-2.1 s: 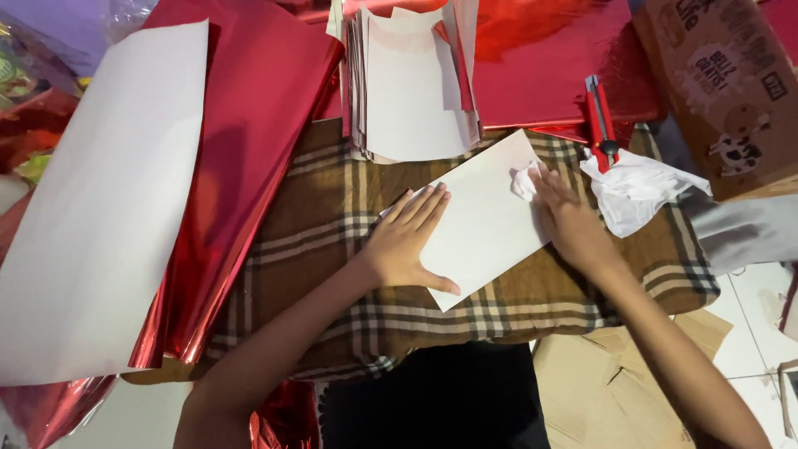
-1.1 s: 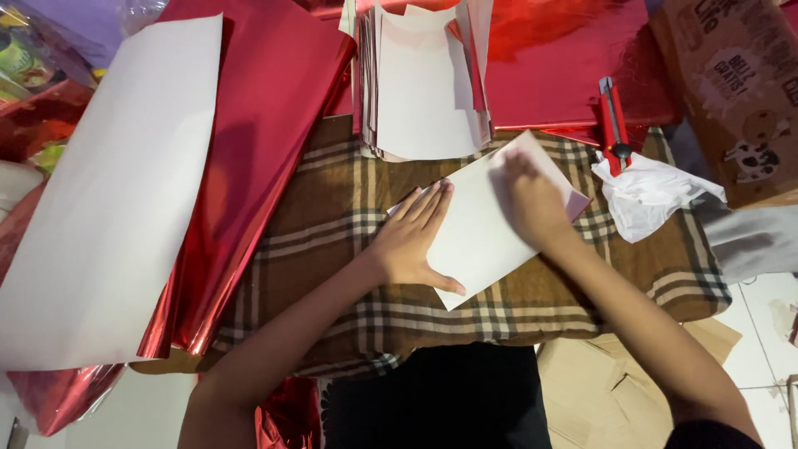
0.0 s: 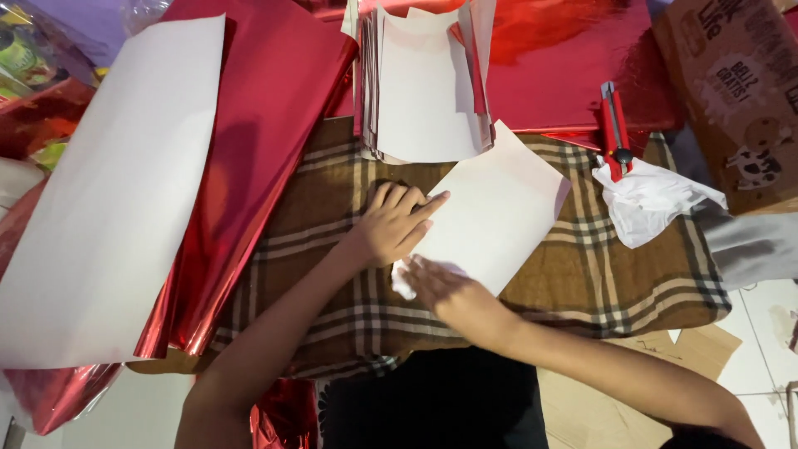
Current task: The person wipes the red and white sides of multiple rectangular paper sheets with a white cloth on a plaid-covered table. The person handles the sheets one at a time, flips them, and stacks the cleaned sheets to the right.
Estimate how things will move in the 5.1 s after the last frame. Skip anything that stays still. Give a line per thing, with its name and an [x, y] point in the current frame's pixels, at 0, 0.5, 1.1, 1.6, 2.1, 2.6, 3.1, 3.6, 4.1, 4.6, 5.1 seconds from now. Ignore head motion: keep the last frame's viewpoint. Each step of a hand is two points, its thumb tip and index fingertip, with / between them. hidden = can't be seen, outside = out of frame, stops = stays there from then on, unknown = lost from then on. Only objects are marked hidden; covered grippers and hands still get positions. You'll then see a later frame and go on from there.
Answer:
small crumpled white cloth: [404, 278] [486, 238] [585, 178] [551, 156] [558, 153] [555, 153] [593, 152] [476, 241] [500, 238] [477, 261] [539, 194]
red and white paper sheet: [486, 216] [484, 218] [517, 232] [573, 215] [583, 215] stops
red and white paper sheet: [426, 87] [426, 87] [426, 87] [426, 87] [429, 101] [447, 223] [485, 245] [482, 235] [480, 235] stops
left hand: [427, 224]/[447, 197] [444, 258]/[448, 196] [472, 271]/[484, 210] [510, 219]/[520, 185] [442, 159]/[452, 148] [419, 294]/[415, 297] [429, 297]/[438, 268] [456, 323]/[455, 223] [453, 325]/[454, 222] stops
right hand: [420, 289]/[404, 276] [529, 248]/[512, 216] [597, 192]/[584, 174] [572, 169]/[564, 156] [577, 162]/[569, 153] [576, 162]/[567, 156] [610, 168]/[604, 161] [485, 269]/[474, 260] [509, 265]/[501, 253] [477, 293]/[473, 273] [548, 214]/[540, 202]

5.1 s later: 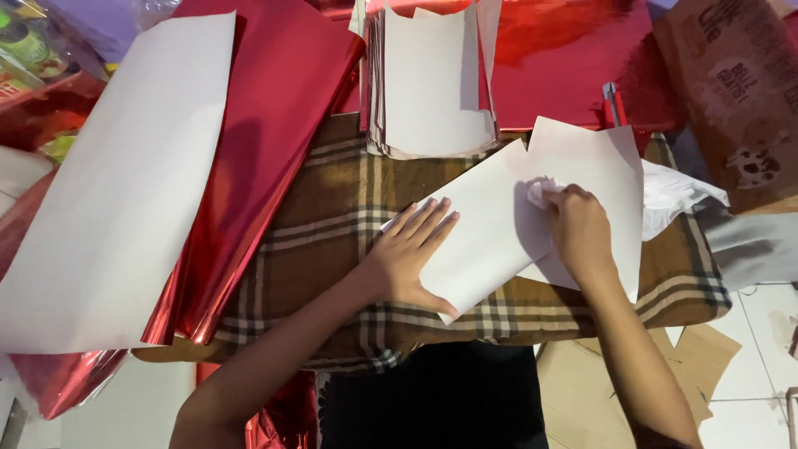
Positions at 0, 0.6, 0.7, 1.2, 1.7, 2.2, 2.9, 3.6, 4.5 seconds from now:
small crumpled white cloth: [542, 192] [503, 162] [507, 154] [439, 210] [408, 279] [501, 252] [554, 293] hidden [644, 267]
red and white paper sheet: [483, 229] [477, 231] [477, 230] [481, 226] [484, 230] [484, 230] [487, 232] [559, 216] [595, 211]
left hand: [453, 320]/[458, 217] [452, 312]/[450, 213] [452, 312]/[449, 213] [447, 302]/[436, 191] [428, 261]/[445, 211] [439, 270]/[448, 216] [446, 298]/[455, 220] [449, 286]/[459, 222] [448, 283]/[456, 231]
right hand: [551, 212]/[543, 200] [502, 193]/[499, 176] [515, 180]/[511, 162] [432, 241]/[432, 233] [422, 300]/[410, 286] [515, 280]/[502, 255] [568, 277]/[559, 277] [608, 217]/[625, 233] [650, 230]/[647, 240]

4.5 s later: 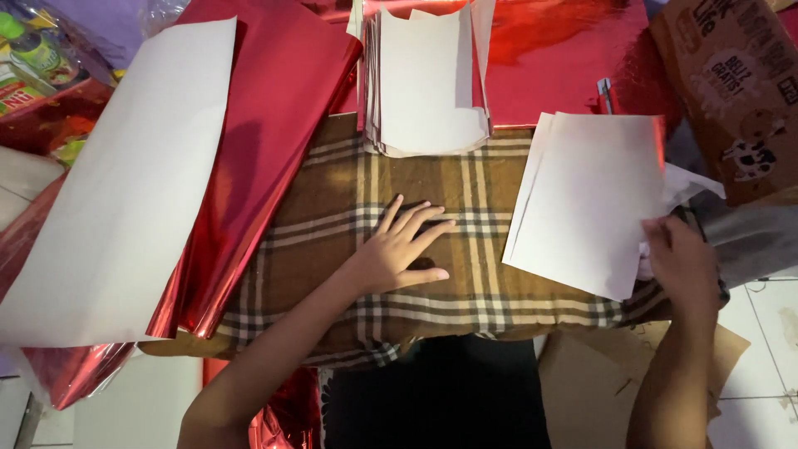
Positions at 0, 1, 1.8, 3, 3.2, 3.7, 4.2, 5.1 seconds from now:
small crumpled white cloth: [645, 259] [607, 295] [568, 288] [390, 280] [452, 237] [396, 249] [356, 236] [383, 272]
red and white paper sheet: [594, 205] [568, 201] [561, 197] stops
red and white paper sheet: [428, 84] [426, 80] [429, 245] [423, 243] stops
left hand: [446, 276]/[454, 225] [432, 158]/[457, 131] [367, 298]/[396, 293] [408, 321]/[376, 251] [408, 326]/[373, 253] [397, 306]/[371, 249] [397, 302]/[355, 242] [414, 335]/[362, 242]
right hand: [650, 222]/[647, 233] [622, 254]/[623, 259] [595, 285]/[570, 262] [434, 302]/[418, 269] [465, 263]/[443, 237] [421, 275]/[388, 256] [371, 269]/[359, 257] [404, 293]/[379, 283]

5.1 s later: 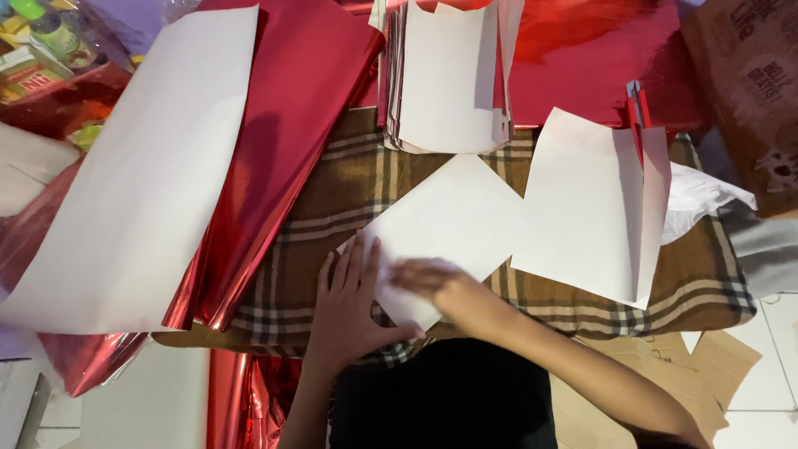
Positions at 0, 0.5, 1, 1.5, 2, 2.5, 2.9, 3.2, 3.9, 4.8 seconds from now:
small crumpled white cloth: [397, 272] [400, 320] [403, 326] [566, 270] [564, 311] [576, 312] [567, 315] [572, 310] [569, 305] [487, 240]
red and white paper sheet: [439, 242] [440, 244] [442, 244] [452, 251] [556, 235] [601, 196] [607, 185] stops
red and white paper sheet: [448, 80] [448, 80] [448, 80] [448, 80] [448, 80] [448, 80] [448, 80] [446, 80] [428, 177] [474, 244]
left hand: [426, 338]/[376, 241] [382, 284]/[379, 240] [384, 284]/[379, 242] [419, 315]/[394, 250] [522, 332]/[496, 254] [571, 320]/[571, 258] [490, 220]/[510, 189] [436, 162]/[457, 139] [411, 245]/[405, 244] [440, 311]/[417, 254]
right hand: [417, 294]/[392, 284] [422, 328]/[389, 320] [419, 346]/[386, 326] [590, 286]/[565, 263] [574, 282]/[573, 273] [590, 287]/[585, 283] [585, 284]/[580, 283] [543, 287]/[578, 293] [562, 270]/[577, 287] [478, 274]/[475, 245]

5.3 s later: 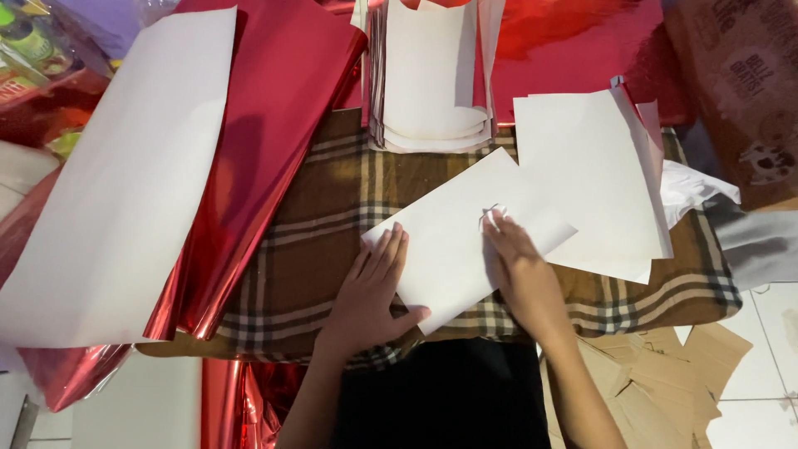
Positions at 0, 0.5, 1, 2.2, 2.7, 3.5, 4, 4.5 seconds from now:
small crumpled white cloth: [494, 217] [482, 242] [541, 233] [432, 187] [394, 220] [424, 271] [429, 276] [579, 205]
red and white paper sheet: [465, 238] [465, 237] [465, 238] [475, 234] [480, 230] [481, 226] [482, 225] [485, 231]
left hand: [432, 314]/[409, 236] [432, 332]/[404, 229] [434, 340]/[404, 228] [442, 306]/[387, 213] [445, 309]/[375, 214] [413, 268]/[394, 221] [402, 259]/[394, 219] [441, 297]/[406, 226]
right hand: [498, 262]/[485, 232] [488, 285]/[471, 256] [545, 279]/[531, 241] [439, 214]/[431, 202] [407, 252]/[393, 247] [421, 320]/[407, 312] [403, 336]/[397, 297] [555, 234]/[567, 206]

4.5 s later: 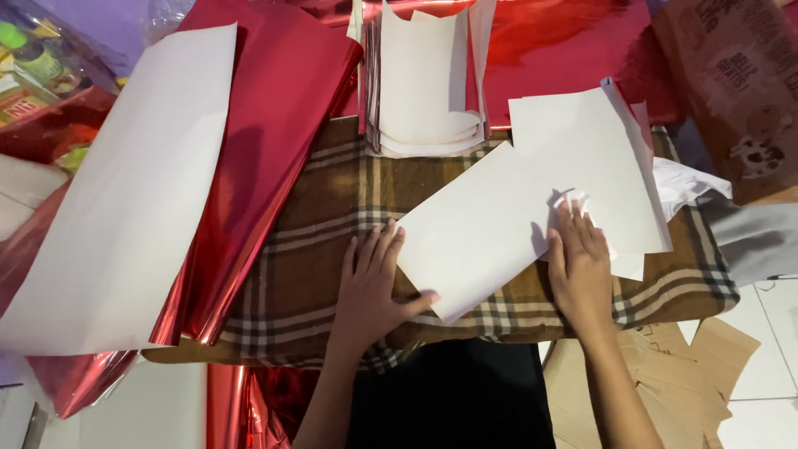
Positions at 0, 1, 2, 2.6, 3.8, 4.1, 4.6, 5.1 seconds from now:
small crumpled white cloth: [571, 203] [600, 202] [657, 208] [637, 201] [559, 239] [442, 196] [435, 179] [471, 161]
red and white paper sheet: [479, 231] [529, 214] [579, 188] [577, 172] stops
red and white paper sheet: [425, 76] [425, 76] [425, 76] [420, 74] [467, 217] [476, 218] [468, 216] [461, 218]
left hand: [439, 298]/[402, 229] [487, 262]/[449, 199] [597, 249]/[592, 193] [422, 155]/[429, 126] [430, 265]/[431, 230] [432, 273]/[435, 193] [432, 235]/[432, 180] [420, 212]/[433, 179]
right hand: [549, 232]/[559, 205] [574, 237]/[601, 196] [593, 241]/[653, 209] [585, 239]/[634, 204] [544, 243]/[566, 227] [456, 215]/[444, 206] [442, 213]/[433, 181] [478, 180]/[474, 164]

